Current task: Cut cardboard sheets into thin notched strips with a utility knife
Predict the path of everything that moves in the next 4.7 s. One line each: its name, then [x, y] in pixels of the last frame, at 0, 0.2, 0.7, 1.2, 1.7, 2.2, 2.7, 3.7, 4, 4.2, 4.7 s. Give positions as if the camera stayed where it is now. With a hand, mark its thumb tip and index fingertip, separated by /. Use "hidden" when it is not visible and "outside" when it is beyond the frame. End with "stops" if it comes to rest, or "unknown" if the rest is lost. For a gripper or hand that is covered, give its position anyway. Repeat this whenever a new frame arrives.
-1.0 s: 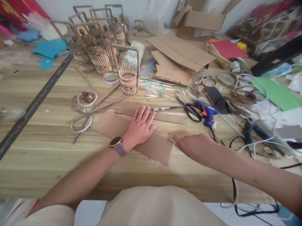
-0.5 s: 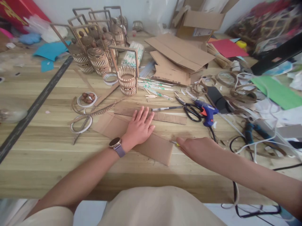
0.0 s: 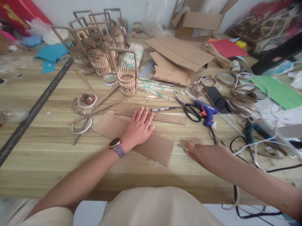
cardboard piece with green print on one side: [133, 137] [133, 137] [132, 137] [132, 137] [132, 136] [132, 137] [150, 146] [157, 148] stops
black and yellow utility knife: [187, 149] [191, 151] [160, 136] [156, 135] [177, 144] [174, 153] [190, 162] [124, 126] stops
left hand: [152, 126]/[152, 113] [152, 125]/[152, 112] [151, 124]/[150, 112] [152, 124]/[150, 112] [152, 124]/[150, 112] [151, 123]/[150, 112] [131, 133]/[129, 121] [128, 145]/[130, 135] [129, 145]/[129, 136] [130, 145]/[130, 136] [137, 153]/[131, 137]

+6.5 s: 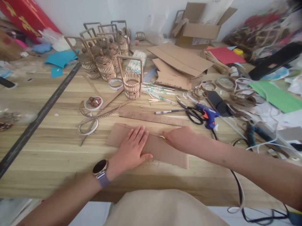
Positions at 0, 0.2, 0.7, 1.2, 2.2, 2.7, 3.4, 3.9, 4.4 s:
cardboard piece with green print on one side: [149, 146] [149, 146] [148, 145] [149, 144] [158, 151] [154, 150] [154, 148] [153, 147] [155, 149]
black and yellow utility knife: [164, 137] [179, 142] [204, 139] [189, 125] stops
left hand: [152, 155]/[148, 132] [152, 156]/[148, 132] [147, 154]/[148, 131] [142, 147]/[141, 134] [130, 164]/[130, 162] [121, 160]/[125, 161] [123, 153]/[116, 160] [119, 153]/[110, 149] [156, 183]/[159, 154]
right hand: [168, 138]/[168, 137] [185, 143]/[183, 143] [203, 142]/[206, 141] [169, 135]/[170, 135] [183, 163]/[181, 165] [179, 160]/[181, 165] [183, 159]/[183, 160] [182, 158]/[182, 157] [180, 157]/[182, 156]

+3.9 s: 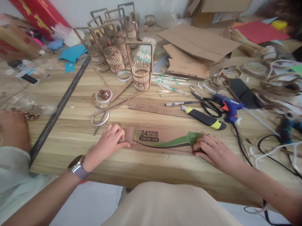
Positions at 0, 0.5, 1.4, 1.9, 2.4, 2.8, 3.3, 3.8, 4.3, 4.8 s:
cardboard piece with green print on one side: [163, 139] [165, 142] [161, 138] [155, 138] [155, 138] [155, 138] [149, 136] [148, 135] [146, 135] [143, 137]
black and yellow utility knife: [204, 118] [204, 118] [204, 118] [207, 120] [222, 158] [231, 164] [223, 156] [215, 152] [213, 149] [210, 148]
left hand: [129, 144]/[121, 140] [166, 175]/[169, 147] [165, 151]/[172, 139] [160, 149]/[166, 137] [160, 149]/[166, 137] [160, 149]/[166, 137] [151, 144]/[162, 138] [141, 138]/[164, 144] [141, 139]/[163, 142] [169, 147]/[185, 144]
right hand: [195, 152]/[195, 152] [193, 151]/[194, 150] [215, 134]/[210, 126] [214, 121]/[205, 117] [232, 164]/[208, 147] [236, 160]/[221, 167] [220, 163]/[216, 145] [220, 159]/[210, 144] [217, 156]/[206, 141] [215, 155]/[205, 141]

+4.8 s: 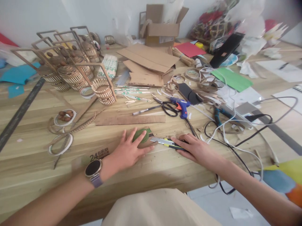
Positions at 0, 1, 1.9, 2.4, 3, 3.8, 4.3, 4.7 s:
cardboard piece with green print on one side: [116, 152] [111, 161] [111, 160] [111, 159] [115, 158] [121, 150] [120, 150] [118, 151]
black and yellow utility knife: [173, 144] [167, 147] [166, 141] [162, 141] [166, 138] [167, 131] [161, 132] [163, 135]
left hand: [143, 154]/[155, 147] [134, 156]/[147, 150] [136, 150]/[141, 145] [137, 149]/[140, 144] [134, 151]/[142, 143] [138, 140]/[141, 137] [137, 140]/[141, 136] [130, 152]/[139, 142]
right hand: [179, 149]/[170, 139] [173, 151]/[163, 142] [170, 145]/[160, 136] [167, 146]/[158, 136] [169, 143]/[161, 134] [168, 134]/[162, 126] [165, 137]/[159, 128] [166, 138]/[160, 129]

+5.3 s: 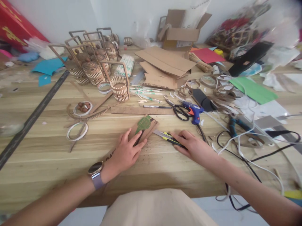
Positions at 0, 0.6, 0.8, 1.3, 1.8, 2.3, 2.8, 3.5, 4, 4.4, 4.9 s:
cardboard piece with green print on one side: [126, 148] [132, 135] [132, 135] stops
black and yellow utility knife: [173, 139] [173, 126] [170, 125] [168, 128] [168, 130] [165, 135] [163, 140] [156, 147] [153, 152] [153, 152] [152, 154]
left hand: [138, 148]/[147, 141] [144, 136]/[149, 128] [143, 137]/[148, 129] [143, 136]/[148, 129] [143, 136]/[148, 129] [144, 136]/[147, 128] [144, 141]/[152, 124] [145, 132]/[152, 125] [144, 132]/[152, 124] [130, 158]/[144, 137] [124, 165]/[143, 138]
right hand: [176, 145]/[170, 135] [175, 130]/[170, 121] [172, 129]/[167, 121] [170, 130]/[165, 122] [170, 133]/[165, 125] [170, 141]/[164, 131] [167, 144]/[161, 134] [161, 153]/[155, 142] [160, 159]/[153, 148] [160, 157]/[153, 148] [157, 159]/[150, 148]

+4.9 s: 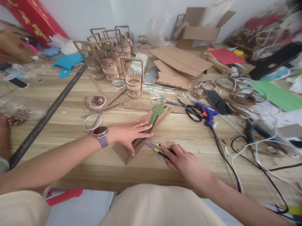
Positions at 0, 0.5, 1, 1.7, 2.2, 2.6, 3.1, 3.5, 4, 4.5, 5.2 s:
cardboard piece with green print on one side: [142, 132] [141, 133] [142, 133] [142, 133] [141, 132] [142, 133] [140, 134] [135, 128] [138, 122] stops
black and yellow utility knife: [161, 151] [155, 154] [151, 161] [148, 165] [144, 165] [143, 168] [163, 167] [162, 150] [175, 152] stops
thin cardboard strip: hidden hidden hidden [153, 128] [153, 128] [153, 128] [153, 128] [146, 125] [141, 104] [137, 113] [140, 110]
black-handled scissors: [191, 110] [191, 110] [191, 110] [191, 110] [191, 110] [191, 110] [191, 110] [191, 110] [187, 109] [182, 123] [164, 143]
left hand: [133, 158]/[153, 135] [134, 157]/[153, 135] [141, 149]/[152, 134] [141, 150]/[153, 135] [140, 150]/[152, 134] [140, 150]/[152, 134] [145, 150]/[147, 140] [128, 135]/[129, 138] [152, 120]/[149, 120] [148, 120]/[143, 122] [162, 136]/[159, 138]
right hand: [166, 156]/[160, 144] [163, 161]/[155, 149] [159, 165]/[152, 154] [156, 168]/[148, 157] [154, 169]/[146, 160] [153, 171]/[144, 162] [173, 169]/[163, 160] [166, 155]/[160, 140] [193, 114]/[191, 109] [181, 130]/[178, 117] [159, 144]/[159, 136]

